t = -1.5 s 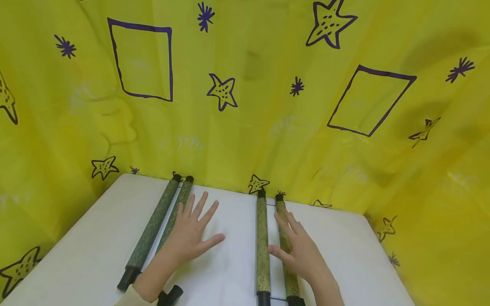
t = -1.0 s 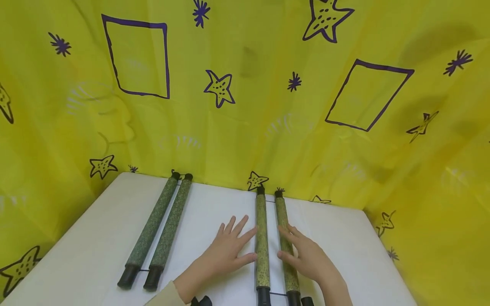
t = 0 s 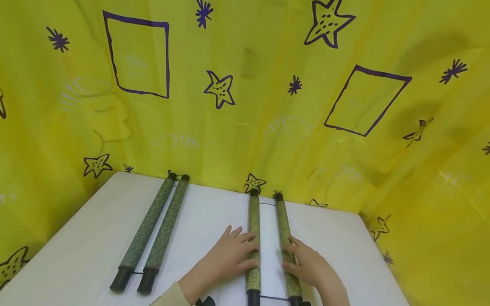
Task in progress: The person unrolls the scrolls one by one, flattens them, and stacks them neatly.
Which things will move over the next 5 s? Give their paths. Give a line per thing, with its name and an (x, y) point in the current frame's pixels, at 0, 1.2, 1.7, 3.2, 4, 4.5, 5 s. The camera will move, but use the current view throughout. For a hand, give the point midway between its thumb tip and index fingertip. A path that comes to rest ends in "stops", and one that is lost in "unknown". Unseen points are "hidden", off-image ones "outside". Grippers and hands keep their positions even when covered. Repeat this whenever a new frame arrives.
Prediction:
left hand: (264, 257) (257, 254) (255, 250) (249, 243) (246, 242) (242, 240) (239, 245)
right hand: (285, 257) (292, 258) (294, 258) (300, 257) (303, 256) stops

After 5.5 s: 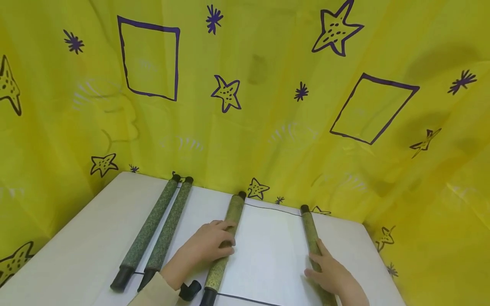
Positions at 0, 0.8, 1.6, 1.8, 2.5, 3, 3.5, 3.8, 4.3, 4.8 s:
left hand: (237, 248) (234, 250) (225, 249) (221, 246) (213, 244) (208, 244) stops
right hand: (309, 262) (320, 268) (323, 270) (326, 269) (328, 270) (332, 270) (339, 272) (341, 274) (349, 275) (348, 276)

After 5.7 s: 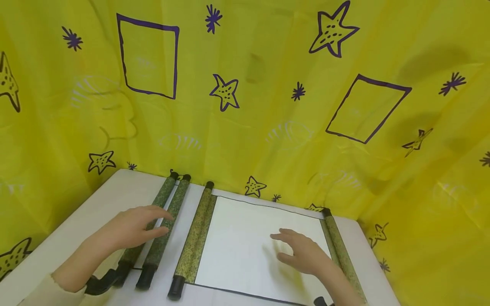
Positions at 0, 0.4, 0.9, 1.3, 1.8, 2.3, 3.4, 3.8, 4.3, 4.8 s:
teal-green patterned scroll: (158, 224) (158, 224) (158, 224) (158, 224) (160, 225) (165, 228) (219, 227) (233, 222) stops
left hand: (174, 228) (153, 224) (146, 223) (152, 226) (163, 223) (166, 224) (223, 220) (232, 213) stops
right hand: (278, 247) (228, 242) (190, 232) (174, 227) (167, 224) (171, 224) (228, 220) (244, 217) (242, 223) (243, 224)

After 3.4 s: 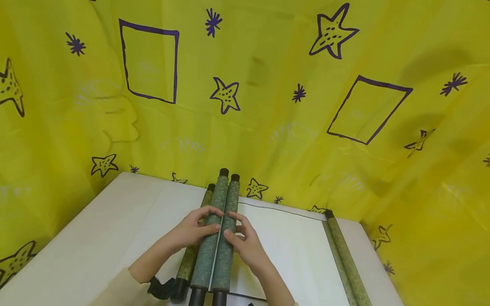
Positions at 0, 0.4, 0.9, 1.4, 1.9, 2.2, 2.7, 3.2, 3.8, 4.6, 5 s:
teal-green patterned scroll: (220, 229) (234, 224) (233, 226) (234, 225) (232, 225) stops
left hand: (224, 222) (234, 215) (232, 216) (232, 214) (230, 212) (228, 211) (226, 208) (224, 206) (222, 206) (220, 203) (218, 202)
right hand: (230, 222) (246, 219) (243, 225) (245, 226) (244, 226) (246, 225) stops

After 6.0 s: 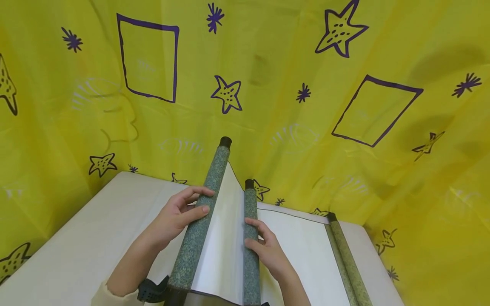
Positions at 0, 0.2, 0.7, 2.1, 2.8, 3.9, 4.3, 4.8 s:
teal-green patterned scroll: (227, 225) (226, 225) (224, 225) (217, 224) (214, 224) (221, 229) (226, 237) (229, 242)
left hand: (213, 202) (213, 201) (209, 200) (197, 194) (191, 193) (191, 199) (192, 216) (190, 223)
right hand: (248, 231) (247, 232) (247, 231) (249, 231) (248, 232) (271, 231) (279, 235) (285, 237)

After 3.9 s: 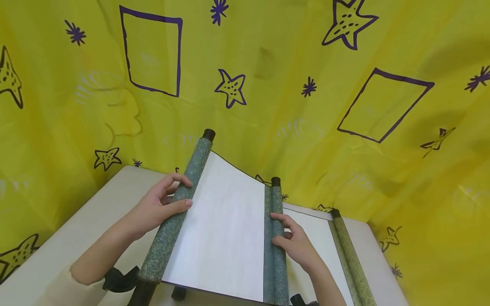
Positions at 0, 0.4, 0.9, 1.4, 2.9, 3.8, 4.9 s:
teal-green patterned scroll: (224, 224) (229, 233) (232, 237) (232, 238) (229, 237) stops
left hand: (194, 195) (195, 211) (193, 218) (191, 219) (181, 218) (177, 217) (167, 219)
right hand: (274, 227) (283, 231) (288, 233) (291, 235) (295, 236) (300, 237) (304, 239)

